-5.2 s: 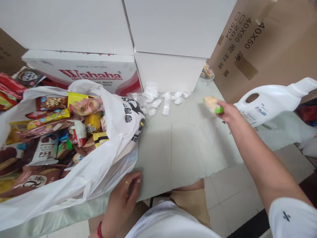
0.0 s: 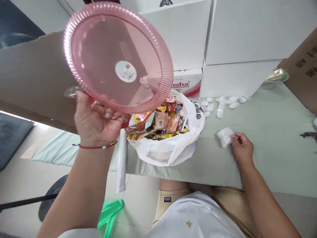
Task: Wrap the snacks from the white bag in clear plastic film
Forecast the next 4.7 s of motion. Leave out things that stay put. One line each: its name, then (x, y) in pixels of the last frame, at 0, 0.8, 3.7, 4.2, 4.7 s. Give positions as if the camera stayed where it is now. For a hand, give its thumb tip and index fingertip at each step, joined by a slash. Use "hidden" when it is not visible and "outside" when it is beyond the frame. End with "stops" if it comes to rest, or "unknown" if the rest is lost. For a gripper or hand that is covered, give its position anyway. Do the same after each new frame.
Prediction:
pink plastic bowl: (119, 58) (287, 114) (276, 83) stops
clear plastic film sheet: (225, 137) hidden (217, 140) stops
left hand: (95, 89)/(100, 101) (269, 127)/(265, 123) (140, 75)/(141, 78) unknown
right hand: (232, 135)/(232, 134) (230, 137)/(230, 141) (224, 138)/(223, 137) (228, 137)/(224, 137) (229, 137)/(224, 137)

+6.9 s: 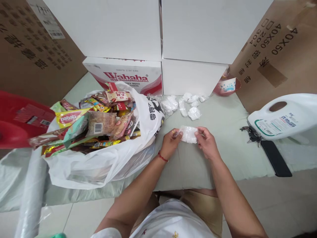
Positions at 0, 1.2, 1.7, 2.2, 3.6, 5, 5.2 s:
clear plastic film sheet: (188, 135) (183, 138) (190, 136) (193, 139) (196, 142) (191, 154) (189, 150)
left hand: (183, 133)/(181, 135) (180, 128)/(176, 133) (187, 140)/(182, 138) (188, 137)/(182, 134) (183, 139)/(179, 140) (178, 136)/(174, 142) (170, 134)/(170, 141)
right hand: (198, 132)/(197, 131) (191, 148)/(190, 140) (206, 141)/(207, 141) (201, 147)/(203, 139) (205, 144)/(201, 143) (202, 156)/(195, 146) (196, 150)/(193, 152)

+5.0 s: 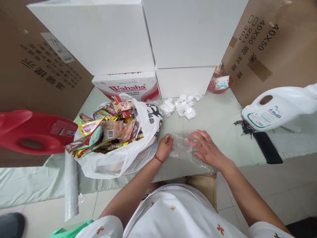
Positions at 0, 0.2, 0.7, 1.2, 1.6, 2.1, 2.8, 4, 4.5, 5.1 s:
clear plastic film sheet: (185, 149) (183, 146) (184, 142) (192, 140) (193, 139) (193, 138) (193, 139) hidden (189, 149) (183, 146)
dark and pink snack packets: hidden hidden hidden hidden hidden hidden hidden (133, 131) (193, 118) (186, 137)
left hand: (175, 135)/(172, 140) (167, 134)/(169, 139) (176, 137)/(176, 140) unknown
right hand: (195, 150)/(189, 142) (191, 145)/(189, 147) (193, 135)/(193, 138) (214, 144)/(216, 145) (201, 135)/(201, 131) (204, 155)/(202, 148) (180, 158)/(176, 156) (132, 131)/(120, 132) (173, 125)/(176, 115) (179, 149)/(184, 140)

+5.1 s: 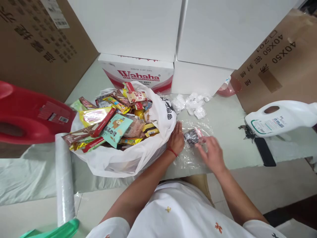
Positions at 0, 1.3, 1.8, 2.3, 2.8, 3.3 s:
clear plastic film sheet: (193, 145) (199, 145) (203, 143) (204, 142) (205, 140) (206, 140)
left hand: (181, 133)/(181, 122) (171, 146)/(176, 146) (183, 133)/(183, 134) (192, 134)/(193, 126) (203, 142)/(206, 135) (202, 141)/(206, 134)
right hand: (193, 148)/(196, 139) (201, 170)/(197, 169) (218, 147)/(215, 147) (217, 146)/(213, 144) (220, 150)/(220, 145) (218, 132)/(218, 128)

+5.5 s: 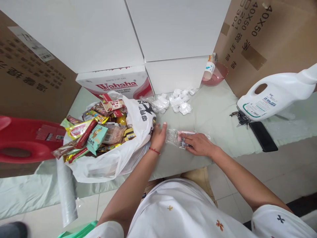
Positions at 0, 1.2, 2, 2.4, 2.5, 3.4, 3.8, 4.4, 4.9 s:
clear plastic film sheet: (187, 139) (198, 147) (199, 148) (196, 145) (193, 141) (189, 139) (190, 138) (191, 142) (178, 143)
dark and pink snack packets: (185, 139) (193, 142) (193, 140) (194, 141) (192, 139) (189, 139) (190, 138) (191, 142) (178, 142)
left hand: (165, 126)/(164, 128) (192, 145)/(194, 134) (190, 146)/(197, 138) (192, 146)/(199, 143) (191, 148)/(200, 144) (184, 135)/(181, 134) (185, 131)/(183, 133) (182, 135)/(178, 135) (178, 133)/(176, 141)
right hand: (187, 146)/(184, 144) (212, 149)/(207, 146) (217, 166)/(215, 154) (205, 157)/(202, 160) (200, 146)/(196, 148) (190, 135)/(194, 127) (194, 131)/(195, 137) (198, 133)/(198, 142) (187, 149)/(184, 143)

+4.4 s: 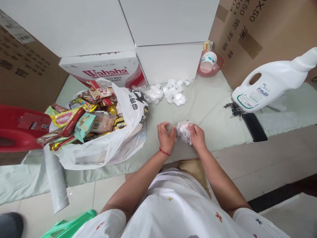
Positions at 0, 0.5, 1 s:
clear plastic film sheet: (183, 132) (169, 132) (179, 134)
dark and pink snack packets: (183, 132) (169, 132) (179, 134)
left hand: (174, 125)/(170, 125) (169, 122)/(168, 130) (181, 130)/(181, 130)
right hand: (190, 123)/(190, 132) (178, 138)/(175, 133) (182, 136)/(182, 134)

